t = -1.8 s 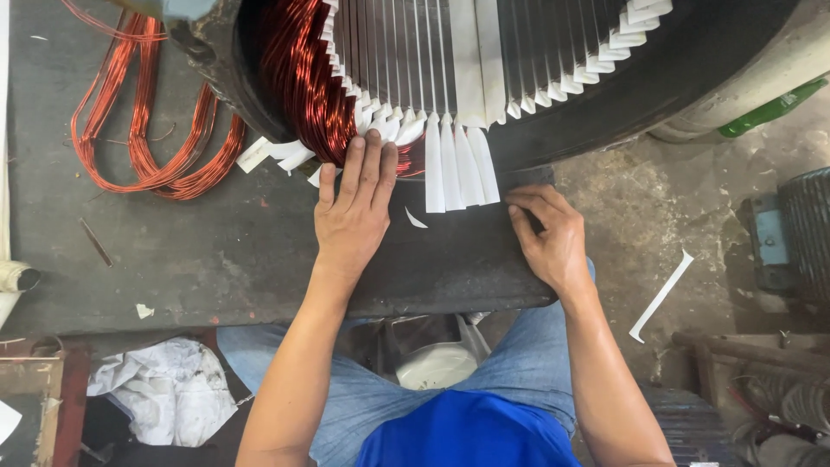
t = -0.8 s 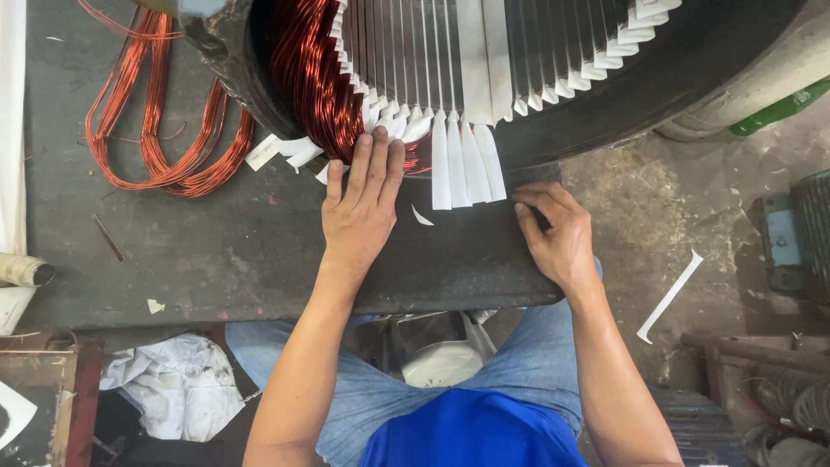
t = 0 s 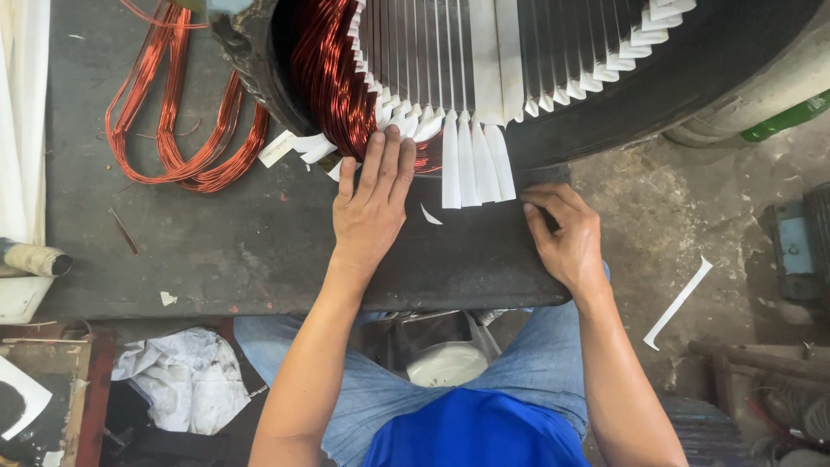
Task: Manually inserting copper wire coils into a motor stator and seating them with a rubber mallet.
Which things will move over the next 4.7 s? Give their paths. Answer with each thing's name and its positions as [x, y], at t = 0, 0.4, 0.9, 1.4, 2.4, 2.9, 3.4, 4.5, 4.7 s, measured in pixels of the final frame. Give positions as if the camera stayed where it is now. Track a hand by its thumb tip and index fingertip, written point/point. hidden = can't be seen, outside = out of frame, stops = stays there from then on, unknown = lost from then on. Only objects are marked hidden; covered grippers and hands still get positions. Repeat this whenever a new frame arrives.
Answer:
copper wire coil: hidden hidden hidden hidden hidden [479, 41] [520, 103] [461, 114] [493, 109]
left hand: [394, 173]/[410, 140] [395, 173]/[410, 140] [443, 175]/[468, 136] [514, 120]/[516, 84] outside/[493, 25] [498, 115]/[467, 68] [571, 175]/[507, 155] [489, 100]/[488, 77] [487, 87]/[490, 75]
right hand: [527, 204]/[521, 202] [527, 203]/[521, 200] [526, 203]/[520, 200] [532, 206]/[521, 202] [530, 205]/[522, 202] [544, 200]/[540, 188] [491, 215]/[512, 174] [494, 183]/[485, 190] [489, 193]/[491, 176]

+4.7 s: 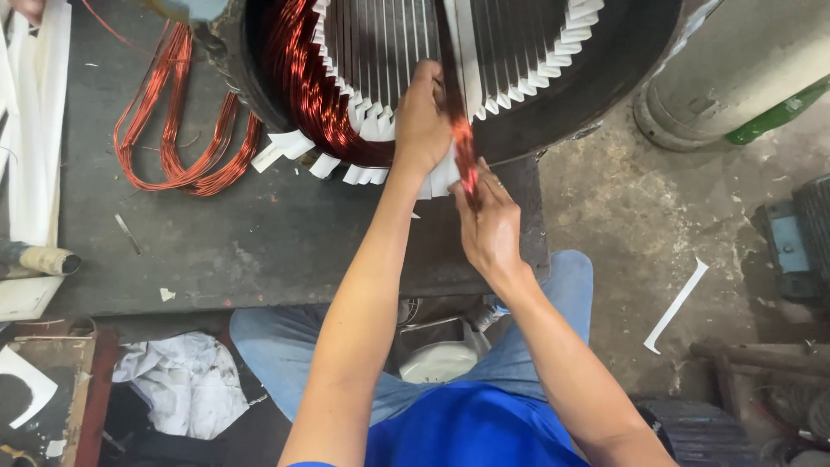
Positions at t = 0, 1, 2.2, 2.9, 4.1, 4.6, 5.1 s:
copper wire coil: [458, 110] [477, 106] [485, 112] [485, 116] [471, 139] [482, 150] [456, 118]
pair of white paper guide strips: [464, 52] [396, 52] [369, 52] hidden hidden hidden hidden
left hand: [454, 92]/[455, 81] [382, 99]/[400, 108] [385, 98]/[392, 103] [388, 92]/[392, 90] unknown
right hand: [457, 185]/[459, 170] [475, 181]/[463, 183] [471, 184]/[459, 188] [471, 184]/[459, 184] [457, 185]/[453, 177] [459, 184]/[449, 181] [447, 172]/[450, 171]

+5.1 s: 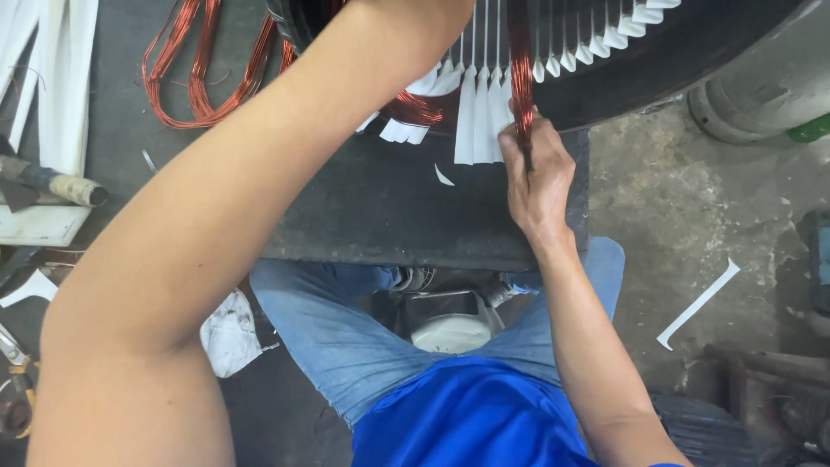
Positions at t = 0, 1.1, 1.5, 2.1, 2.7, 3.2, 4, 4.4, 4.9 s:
copper wire coil: [521, 71] [554, 70] [530, 63] [484, 72] [490, 47] [447, 32] [429, 36] [447, 45] [409, 31]
left hand: [376, 39]/[405, 44] [455, 108]/[454, 43] [442, 21]/[435, 24] [431, 28]/[430, 17] [478, 176]/[508, 91] [486, 177]/[429, 129] [453, 123]/[417, 135] [463, 103]/[441, 68] [398, 46]/[428, 76]
right hand: [502, 134]/[504, 133] [518, 139]/[515, 145] [504, 143]/[505, 150] [496, 148]/[501, 153] [497, 148]/[503, 152] [487, 171]/[500, 163] [469, 148]/[497, 158] [479, 165]/[489, 162] [480, 118]/[481, 118]

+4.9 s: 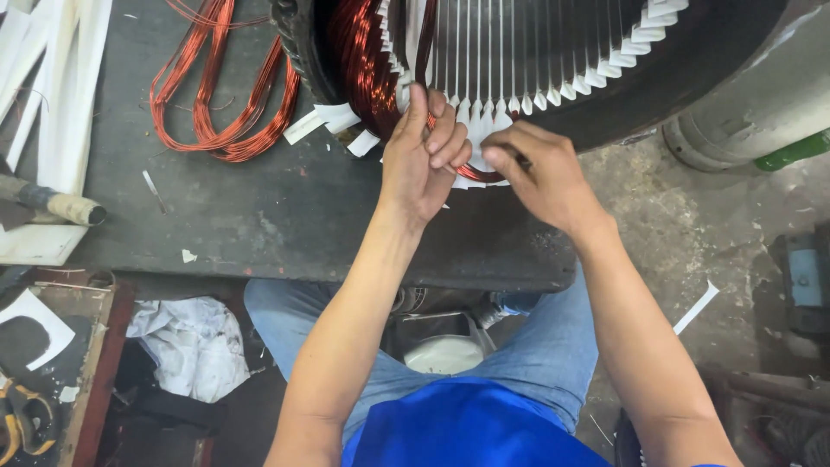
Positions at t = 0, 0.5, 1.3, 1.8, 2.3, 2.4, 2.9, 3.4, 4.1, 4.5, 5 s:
copper wire coil: [424, 75] [410, 59] [407, 88] [404, 91] [455, 94] [455, 90] [438, 82] [420, 73] [426, 76] [458, 80] [434, 80]
left hand: [414, 88]/[441, 115] [404, 65]/[435, 91] [402, 109]/[438, 158] [392, 115]/[432, 167] [447, 103]/[473, 162] [448, 99]/[468, 164] [428, 93]/[446, 155] [418, 125]/[452, 160] [427, 135]/[454, 137] [466, 135]/[475, 146] [447, 145]/[464, 148]
right hand: [487, 153]/[486, 152] [470, 69]/[495, 113] [486, 187]/[490, 164] [485, 178]/[497, 163] [426, 28]/[428, 59] [424, 33]/[429, 41] [418, 43]/[416, 52] [411, 108]/[412, 114] [416, 114]/[429, 114] [447, 96]/[456, 106] [423, 110]/[441, 134]

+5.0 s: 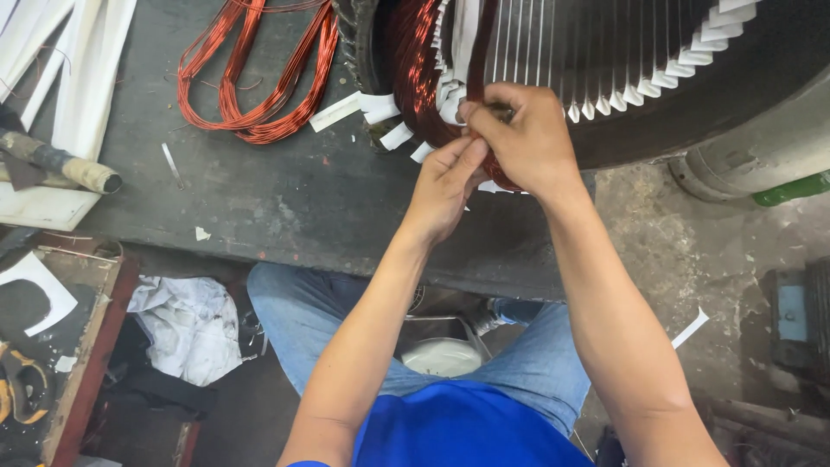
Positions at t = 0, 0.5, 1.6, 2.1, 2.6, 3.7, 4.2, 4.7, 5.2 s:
copper wire coil: [477, 78] [514, 79] [521, 77] [504, 68] [489, 78] [453, 71] [453, 65] [452, 73] [456, 79]
left hand: [482, 144]/[497, 149] [516, 137]/[521, 156] [523, 137]/[526, 162] [508, 139]/[527, 147] [495, 125]/[533, 158] [427, 115]/[486, 128] [459, 133]/[470, 111] [463, 153]/[474, 141] [460, 154]/[472, 150]
right hand: [463, 106]/[479, 132] [501, 90]/[505, 120] [508, 88]/[505, 119] [491, 87]/[495, 123] [498, 63]/[496, 112] [444, 22]/[461, 44] [437, 108]/[453, 113] [445, 111]/[458, 100] [453, 114]/[455, 114]

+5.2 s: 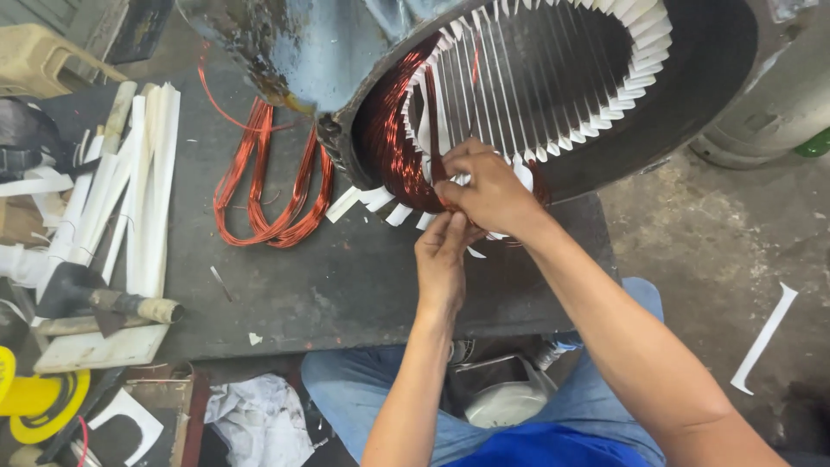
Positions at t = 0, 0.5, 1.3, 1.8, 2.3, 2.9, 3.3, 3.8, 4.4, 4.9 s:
left hand: [460, 215]/[470, 209] [473, 214]/[484, 209] [443, 202]/[455, 200] [447, 225]/[449, 202] [446, 214]/[447, 197] [442, 205]/[446, 196] [439, 203]/[444, 196] stops
right hand: [442, 185]/[445, 184] [434, 167]/[448, 168] [434, 187]/[437, 182] [433, 183]/[434, 183] [433, 180]/[438, 170] [430, 178]/[430, 175] [438, 177]/[438, 173] [440, 182]/[435, 176] [442, 168]/[440, 159] [437, 175]/[429, 169]

